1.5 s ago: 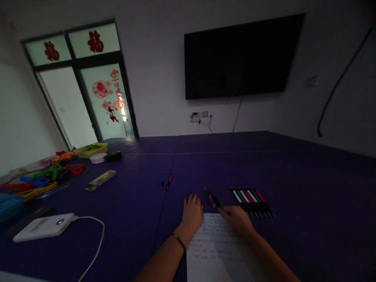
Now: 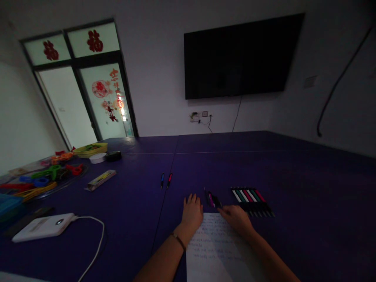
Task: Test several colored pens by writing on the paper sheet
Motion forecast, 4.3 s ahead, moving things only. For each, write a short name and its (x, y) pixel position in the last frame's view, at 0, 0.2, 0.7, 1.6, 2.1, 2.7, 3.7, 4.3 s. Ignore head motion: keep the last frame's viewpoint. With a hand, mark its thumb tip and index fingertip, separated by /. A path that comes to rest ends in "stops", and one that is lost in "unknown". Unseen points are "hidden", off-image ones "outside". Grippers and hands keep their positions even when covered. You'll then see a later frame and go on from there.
dark slim pen: (207, 197) (207, 197) (207, 197) (207, 197) (207, 197) (204, 200) (202, 202) (199, 200)
right hand: (219, 208)/(225, 220) (219, 209)/(225, 220) (219, 209)/(225, 220) (212, 215)/(208, 207) (211, 217)/(206, 210) (212, 215)/(206, 209) (208, 219)/(203, 204) (207, 215)/(204, 204)

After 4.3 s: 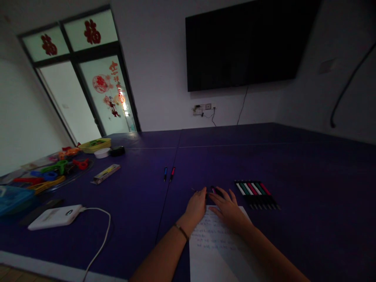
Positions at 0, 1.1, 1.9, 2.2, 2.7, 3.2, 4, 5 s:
dark slim pen: (202, 193) (215, 198) (228, 198) (227, 199) (226, 199) (223, 200) (219, 200) (223, 201)
left hand: (203, 201)/(207, 189) (210, 203)/(215, 192) (208, 197)/(208, 199) (209, 198)/(211, 199) (211, 199)/(212, 200) (212, 201)/(213, 201) (215, 204)/(217, 205) (214, 202)/(215, 203)
right hand: (210, 207)/(207, 197) (218, 200)/(213, 202) (223, 195)/(220, 195) (223, 196)/(220, 195) (222, 197)/(218, 196) (219, 199)/(216, 198) stops

